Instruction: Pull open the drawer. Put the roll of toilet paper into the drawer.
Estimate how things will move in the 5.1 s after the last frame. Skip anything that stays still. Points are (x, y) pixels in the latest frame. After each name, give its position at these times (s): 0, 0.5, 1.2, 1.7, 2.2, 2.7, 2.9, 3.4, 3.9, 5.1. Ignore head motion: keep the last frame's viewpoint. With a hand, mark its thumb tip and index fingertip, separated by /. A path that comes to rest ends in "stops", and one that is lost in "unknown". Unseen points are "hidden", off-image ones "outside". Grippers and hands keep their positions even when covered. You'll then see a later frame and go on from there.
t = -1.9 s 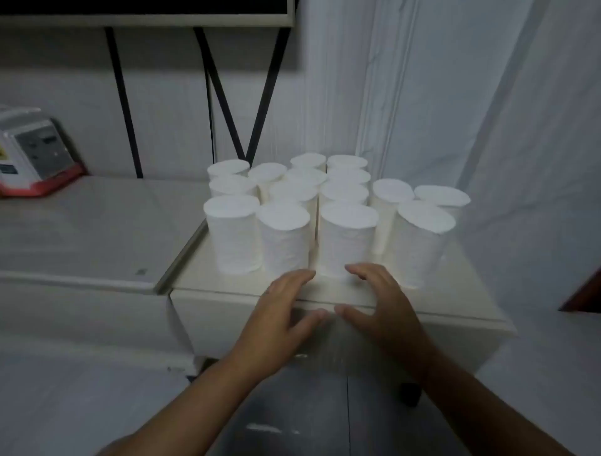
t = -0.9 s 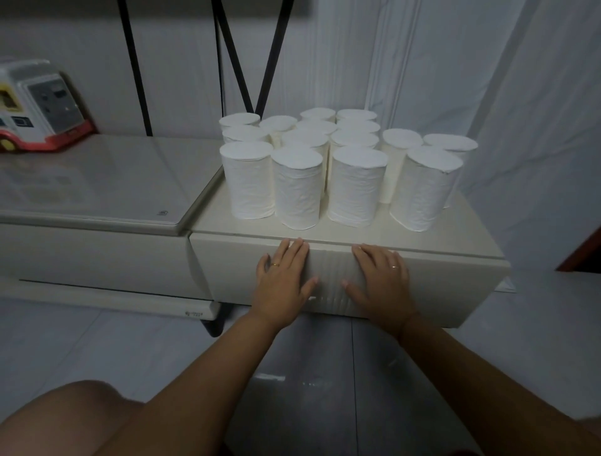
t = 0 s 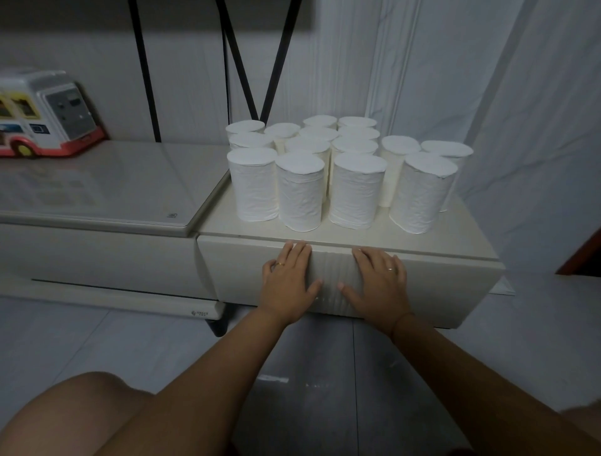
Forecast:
wooden drawer with gray front: (340, 282) (344, 304) (341, 329) (340, 337) (341, 339) (339, 340) (339, 342) (338, 344) (342, 339) (342, 339)
white toilet paper roll: (357, 190) (357, 190) (357, 190) (357, 190) (357, 190) (357, 190) (357, 190) (357, 190) (357, 190) (344, 235)
left hand: (320, 276)/(308, 242) (322, 320)/(306, 278) (312, 377)/(300, 319) (310, 400)/(299, 333) (311, 411)/(297, 339) (310, 416)/(298, 344) (309, 420)/(297, 346) (307, 425)/(296, 349) (298, 310)/(290, 262) (247, 273)/(235, 244)
right hand: (341, 282)/(356, 249) (340, 332)/(360, 293) (338, 398)/(354, 332) (337, 419)/(357, 347) (337, 432)/(357, 360) (337, 442)/(356, 365) (339, 451)/(359, 377) (336, 450)/(355, 362) (313, 291)/(333, 241) (331, 237)/(362, 201)

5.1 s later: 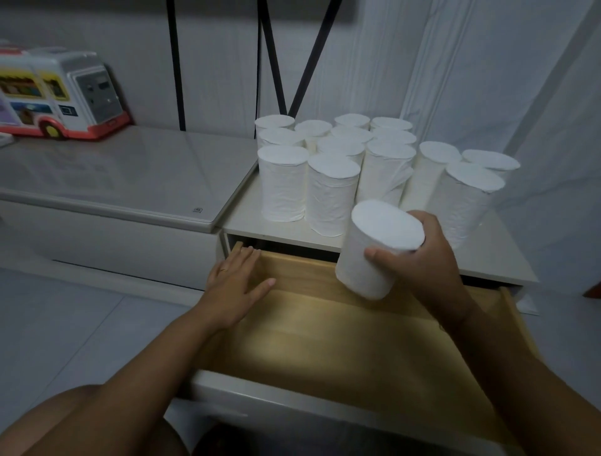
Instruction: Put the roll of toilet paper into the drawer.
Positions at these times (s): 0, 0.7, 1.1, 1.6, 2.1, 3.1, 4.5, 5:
white toilet paper roll: (377, 247) (321, 300) (294, 291) (259, 278) (252, 278) (248, 273) stops
white toilet paper roll: (331, 195) (331, 195) (331, 195) (331, 195) (331, 195) (330, 196) (312, 310) (273, 321)
left hand: (271, 276)/(260, 245) (267, 288)/(251, 256) (261, 273)/(246, 244) stops
right hand: (367, 249)/(402, 213) (319, 311)/(335, 273) (296, 291)/(307, 276) (263, 274)/(272, 267) (261, 272)/(266, 271) (311, 195)/(349, 174) (318, 299)/(319, 284) (269, 308)/(279, 311)

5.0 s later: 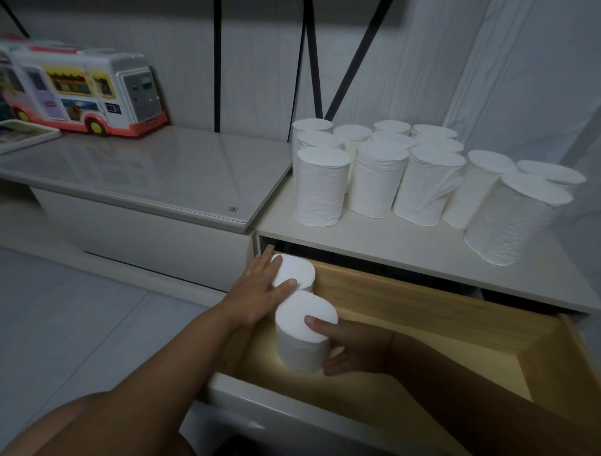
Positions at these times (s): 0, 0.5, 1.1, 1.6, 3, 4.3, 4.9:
white toilet paper roll: (304, 331) (278, 328) (274, 324) (283, 319) stops
white toilet paper roll: (321, 186) (321, 186) (321, 186) (321, 186) (335, 239) (343, 343) (308, 372)
right hand: (303, 316)/(310, 320) (284, 302)/(287, 315) (286, 299)/(287, 315) (331, 212)/(352, 203) (330, 260)/(335, 214) (355, 323)/(343, 314) (316, 355)/(313, 361)

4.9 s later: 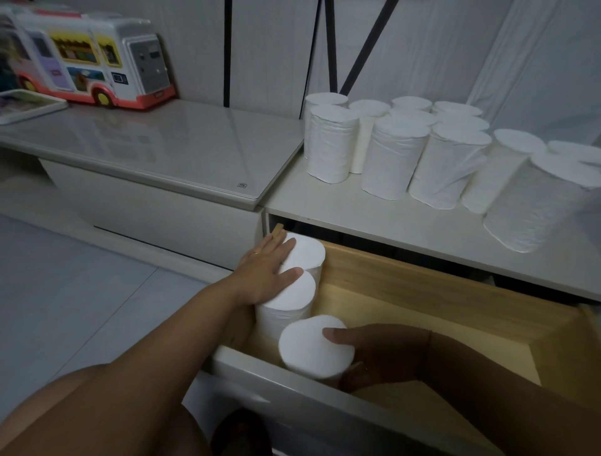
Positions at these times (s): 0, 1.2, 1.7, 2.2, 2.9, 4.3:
white toilet paper roll: (316, 352) (267, 346) stops
white toilet paper roll: (393, 158) (393, 158) (393, 158) (373, 159) (368, 190) (356, 297)
left hand: (299, 266)/(293, 233) (298, 265)/(294, 234) (309, 267)/(306, 235) (315, 274)/(313, 237) (316, 274)/(312, 238) (327, 281)/(325, 245)
right hand: (325, 334)/(321, 341) (309, 293)/(315, 305) (384, 156)/(413, 121) (369, 149)/(393, 124) (364, 185)/(391, 155) (365, 294)/(359, 287)

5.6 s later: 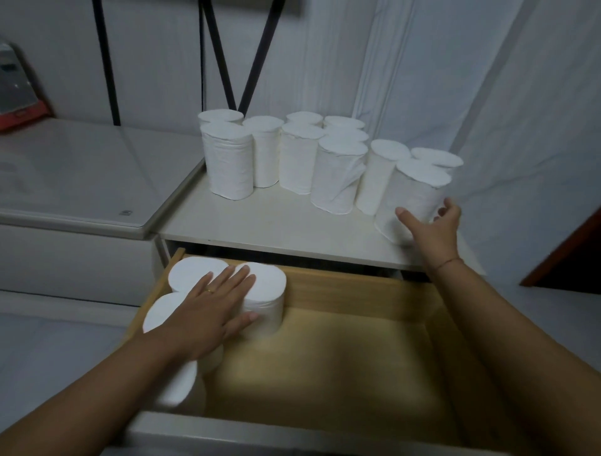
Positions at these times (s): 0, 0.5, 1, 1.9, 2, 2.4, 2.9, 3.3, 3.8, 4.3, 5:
white toilet paper roll: (411, 200) (388, 202) (379, 209) (318, 320) (321, 320) (318, 325) (309, 348) (279, 359) (260, 341) (251, 340) (252, 340)
right hand: (398, 207)/(441, 197) (378, 206)/(417, 190) (359, 212)/(396, 185) (306, 346)/(319, 289) (310, 350)/(322, 292) (328, 305)/(327, 281) (310, 324)/(313, 320) (290, 332)/(297, 343) (272, 320)/(279, 333) (261, 319)/(270, 338) (325, 192)/(360, 178)

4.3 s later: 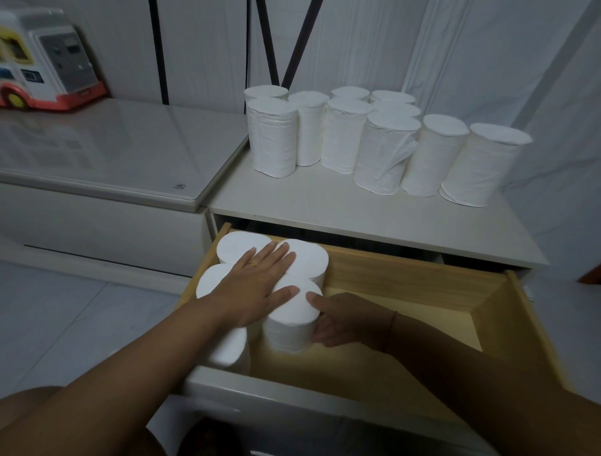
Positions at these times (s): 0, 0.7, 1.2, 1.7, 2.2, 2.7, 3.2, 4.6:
wrinkled white toilet paper roll: (386, 153) (386, 153) (368, 155) (362, 157) (339, 163) (328, 171) (347, 203) (361, 332)
left hand: (294, 284)/(295, 248) (294, 280)/(292, 241) (293, 273)/(289, 231) (293, 272)/(289, 233) (293, 273)/(290, 236) (293, 274)/(290, 237) (293, 276)/(290, 239) (297, 285)/(295, 246)
right hand: (305, 294)/(311, 313) (373, 171)/(410, 156) (363, 161)/(399, 151) (345, 154)/(387, 128) (325, 153)/(361, 114) (314, 156)/(352, 109) (332, 201)/(359, 141) (363, 313)/(362, 298)

